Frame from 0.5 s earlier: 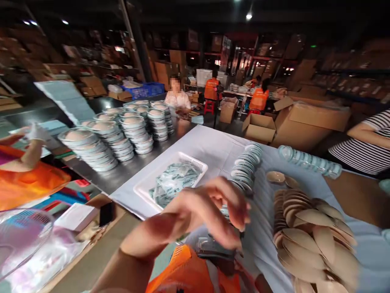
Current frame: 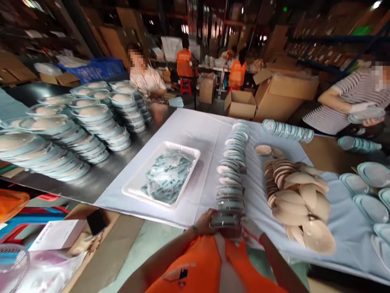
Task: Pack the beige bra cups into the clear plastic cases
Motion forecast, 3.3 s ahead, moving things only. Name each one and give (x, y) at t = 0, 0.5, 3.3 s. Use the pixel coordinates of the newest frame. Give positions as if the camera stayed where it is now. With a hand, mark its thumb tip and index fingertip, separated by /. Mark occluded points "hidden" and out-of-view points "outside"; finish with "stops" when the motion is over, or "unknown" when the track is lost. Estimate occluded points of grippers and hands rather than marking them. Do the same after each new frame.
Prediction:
stack of packed clear cases: (229, 205) (228, 195) (103, 126)
left hand: (217, 228)/(220, 212) (215, 226)/(219, 209) (106, 139)/(119, 141)

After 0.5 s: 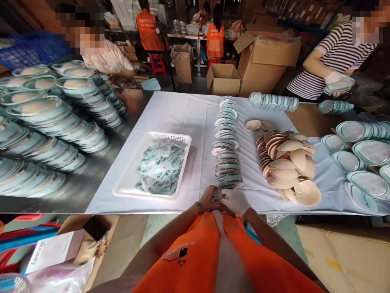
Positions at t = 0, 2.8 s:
stack of packed clear cases: (227, 177) (64, 127)
left hand: (219, 207)/(220, 192) (75, 142)/(93, 142)

